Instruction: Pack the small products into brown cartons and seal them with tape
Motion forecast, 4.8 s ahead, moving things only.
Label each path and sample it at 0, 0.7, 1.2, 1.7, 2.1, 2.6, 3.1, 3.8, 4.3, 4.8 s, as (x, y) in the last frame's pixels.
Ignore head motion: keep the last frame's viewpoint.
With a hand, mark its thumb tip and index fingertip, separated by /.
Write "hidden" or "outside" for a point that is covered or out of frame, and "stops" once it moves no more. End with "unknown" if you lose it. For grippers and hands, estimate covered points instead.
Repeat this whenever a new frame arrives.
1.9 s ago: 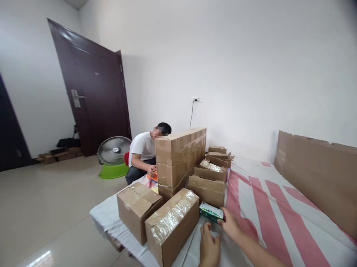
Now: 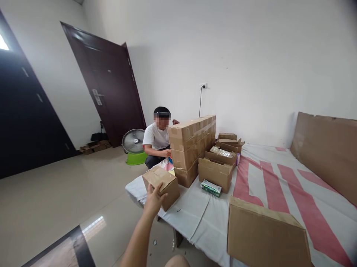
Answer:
brown carton with shiny tape: (260, 238) (261, 249) (279, 246) (280, 242) (281, 244) (278, 242) (280, 242) (275, 238) stops
long brown taped carton: (161, 186) (185, 207) (182, 203) stops
green utility knife: hidden outside outside outside (335, 229) (333, 232) (349, 239) outside outside outside
left hand: (165, 191)/(161, 183) (169, 209)/(169, 205) (252, 216)/(250, 215) (248, 216)/(248, 208) (247, 214)/(247, 208) (246, 214)/(248, 209) (247, 214)/(248, 207) (246, 223)/(244, 215) (235, 224)/(239, 219) (234, 219)/(241, 217)

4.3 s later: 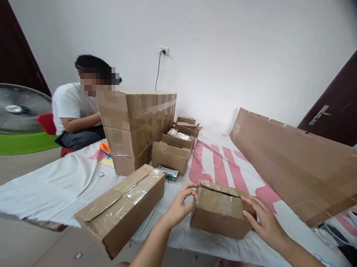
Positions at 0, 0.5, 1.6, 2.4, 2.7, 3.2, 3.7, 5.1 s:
green utility knife: (264, 231) (262, 229) (263, 231) (263, 230) (263, 230) (266, 222) (271, 211) (230, 219)
left hand: (192, 208)/(197, 202) (191, 203)/(199, 199) (194, 206)/(197, 205) (196, 203)/(196, 206) (193, 199)/(193, 196) (196, 201)/(198, 206) (196, 200)/(195, 203) (200, 188)/(195, 194)
right hand: (245, 210)/(240, 198) (261, 227)/(257, 219) (269, 235)/(258, 222) (268, 235)/(258, 222) (267, 235)/(257, 222) (271, 226)/(263, 215) (275, 220)/(271, 206) (243, 226)/(231, 213)

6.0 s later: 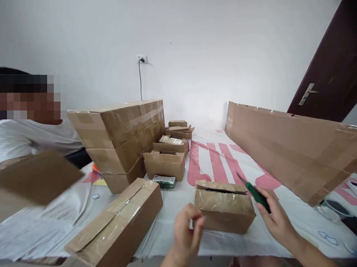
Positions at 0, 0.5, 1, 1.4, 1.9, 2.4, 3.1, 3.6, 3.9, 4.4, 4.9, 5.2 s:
green utility knife: (256, 194) (268, 210) (265, 211) (248, 183) (219, 187) (223, 186) (216, 181) (213, 177) (214, 178) (222, 173) (264, 211) (274, 215)
left hand: (202, 217)/(203, 219) (241, 244)/(234, 249) unknown
right hand: (258, 203)/(254, 188) (274, 217)/(268, 207) (271, 216)/(266, 207) (255, 189)/(246, 178) (229, 189)/(219, 184) (231, 187)/(221, 184) (224, 185)/(214, 181) (220, 182)/(212, 176) (221, 182)/(212, 176) (227, 177)/(220, 170) (268, 217)/(264, 209) (258, 248)/(251, 234)

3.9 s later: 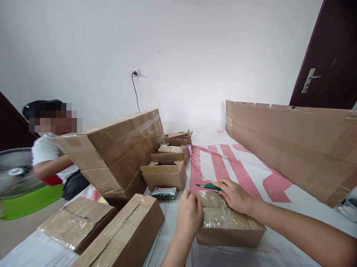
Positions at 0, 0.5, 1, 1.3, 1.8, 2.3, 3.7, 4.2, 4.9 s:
green utility knife: (213, 187) (221, 181) (275, 218) (285, 226) (285, 226) (285, 226) (266, 219) (260, 218) (258, 220)
left hand: (195, 198)/(197, 204) (179, 198)/(178, 200) (247, 259)/(248, 259) (257, 263)/(259, 264) outside (246, 259)/(255, 265) (200, 209)/(205, 206) stops
right hand: (222, 191)/(212, 185) (228, 184)/(220, 177) (280, 226)/(275, 216) outside/(261, 251) (311, 240)/(307, 245) outside/(324, 261) (273, 226)/(260, 214) (265, 224)/(254, 213) (263, 226)/(254, 214)

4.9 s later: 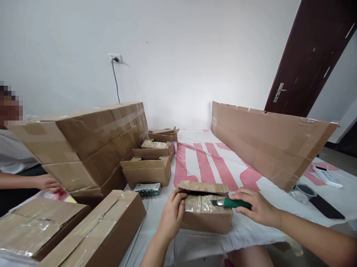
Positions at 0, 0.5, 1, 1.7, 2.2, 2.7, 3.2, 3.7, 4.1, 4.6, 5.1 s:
brown carton with shiny tape: (205, 208) (208, 206) (207, 206) (206, 206) (204, 208) (204, 208) (205, 206) (203, 205) (190, 205) (190, 208) (191, 209)
green utility knife: (233, 203) (230, 190) (235, 193) (232, 195) (244, 196) (254, 208) (254, 208) (250, 204) (254, 210) stops
left hand: (184, 199)/(189, 198) (187, 200)/(192, 198) (219, 210)/(226, 205) (201, 211)/(207, 211) (170, 234)/(172, 234) (236, 257)/(231, 254) (216, 198)/(214, 196) (211, 193)/(212, 197) (192, 190)/(194, 195) (187, 195)/(191, 201) (173, 197)/(171, 203)
right hand: (237, 208)/(230, 199) (232, 192)/(227, 188) (230, 203)/(230, 190) (231, 206)/(227, 193) (243, 200)/(241, 193) (242, 243)/(241, 242) (283, 222)/(280, 223) (250, 204)/(246, 201) (224, 215)/(219, 206) (214, 210)/(214, 200) (215, 210)/(215, 201)

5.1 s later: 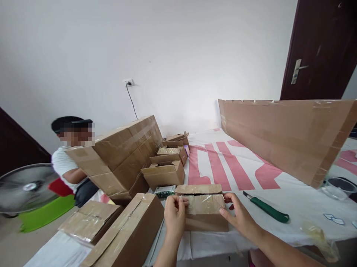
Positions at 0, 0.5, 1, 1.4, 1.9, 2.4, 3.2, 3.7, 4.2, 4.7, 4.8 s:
green utility knife: (267, 208) (267, 208) (267, 208) (267, 208) (267, 208) (257, 195) (195, 185) (198, 183) (223, 183) (246, 204) (243, 204)
left hand: (182, 197)/(180, 202) (174, 194)/(172, 200) (192, 205)/(194, 208) (185, 204)/(188, 208) (185, 215)/(188, 217) (190, 207)/(193, 209) (189, 209)/(194, 211) (193, 217)/(196, 218) (212, 239)/(215, 241) (198, 220)/(201, 222) (208, 231)/(213, 233)
right hand: (222, 208)/(222, 200) (222, 207)/(222, 199) (222, 208)/(222, 200) (222, 207)/(223, 199) (236, 203)/(231, 200) (261, 196)/(255, 190) (199, 185)/(204, 183) (203, 183)/(208, 184) (226, 185)/(227, 186) (248, 207)/(247, 200) (245, 209)/(242, 203)

